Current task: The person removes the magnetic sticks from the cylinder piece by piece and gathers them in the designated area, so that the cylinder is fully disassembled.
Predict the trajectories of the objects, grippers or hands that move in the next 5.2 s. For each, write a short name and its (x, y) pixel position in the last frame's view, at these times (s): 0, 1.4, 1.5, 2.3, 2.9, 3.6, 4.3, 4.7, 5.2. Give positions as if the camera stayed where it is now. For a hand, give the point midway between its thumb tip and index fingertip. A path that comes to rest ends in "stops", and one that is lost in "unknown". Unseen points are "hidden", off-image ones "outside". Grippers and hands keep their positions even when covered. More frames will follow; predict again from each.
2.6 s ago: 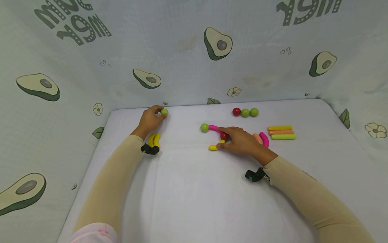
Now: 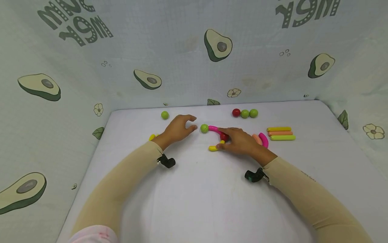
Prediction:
green magnetic ball: (204, 128) (205, 128) (205, 128) (205, 128) (204, 129) (200, 130) (191, 126) (186, 122) (176, 118)
left hand: (204, 123) (211, 127) (212, 127) (213, 128) (213, 129) (210, 131) (199, 126) (192, 123) (184, 118)

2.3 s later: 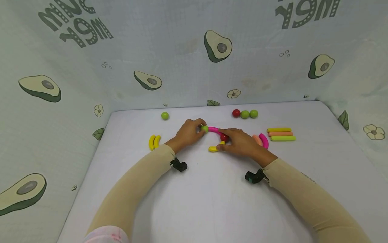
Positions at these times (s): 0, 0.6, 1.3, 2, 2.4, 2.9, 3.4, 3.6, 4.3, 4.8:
green magnetic ball: (205, 129) (204, 130) (200, 130) (191, 126) (186, 123) (176, 119) (169, 115) (165, 115) (157, 114) (156, 115)
left hand: (213, 129) (213, 130) (210, 132) (199, 127) (193, 123) (184, 119) (175, 114) (172, 114) (164, 113) (162, 113)

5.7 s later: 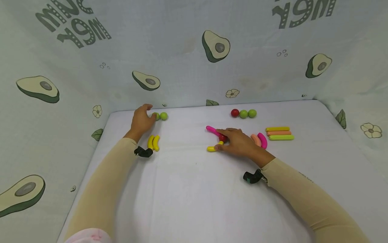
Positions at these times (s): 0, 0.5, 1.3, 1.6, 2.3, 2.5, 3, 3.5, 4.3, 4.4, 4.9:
yellow curved magnetic stick: (215, 148) (215, 148) (214, 147) (214, 147) (211, 153) (211, 154) (207, 156) (206, 155) (198, 151) (195, 149) (181, 141)
red magnetic ball: (222, 138) (222, 138) (221, 138) (220, 138) (220, 139) (221, 140) (218, 143) (215, 145) (213, 146) stops
left hand: (160, 110) (187, 116) (218, 148) (218, 149) (213, 149) (215, 153) (217, 155) (217, 156) (208, 151) (205, 149) (190, 141)

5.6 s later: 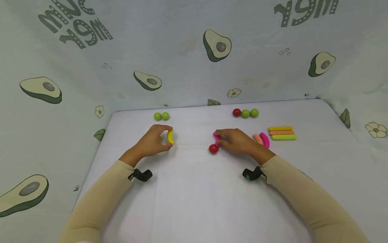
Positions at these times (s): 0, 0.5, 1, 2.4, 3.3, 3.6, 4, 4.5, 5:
yellow curved magnetic stick: (170, 137) (160, 136) (153, 137) (147, 143) stops
left hand: (178, 138) (168, 138) (160, 138) (158, 139) (207, 152) (213, 152) (217, 151) stops

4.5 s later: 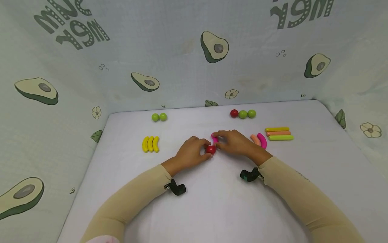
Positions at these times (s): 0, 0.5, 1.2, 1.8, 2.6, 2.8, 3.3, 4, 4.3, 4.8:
red magnetic ball: (210, 150) (210, 149) (201, 146) (188, 134) (173, 126) (167, 123) (156, 119) (147, 116) stops
left hand: (218, 151) (217, 151) (208, 147) (198, 134) (182, 126) (177, 123) (163, 119) (154, 116) stops

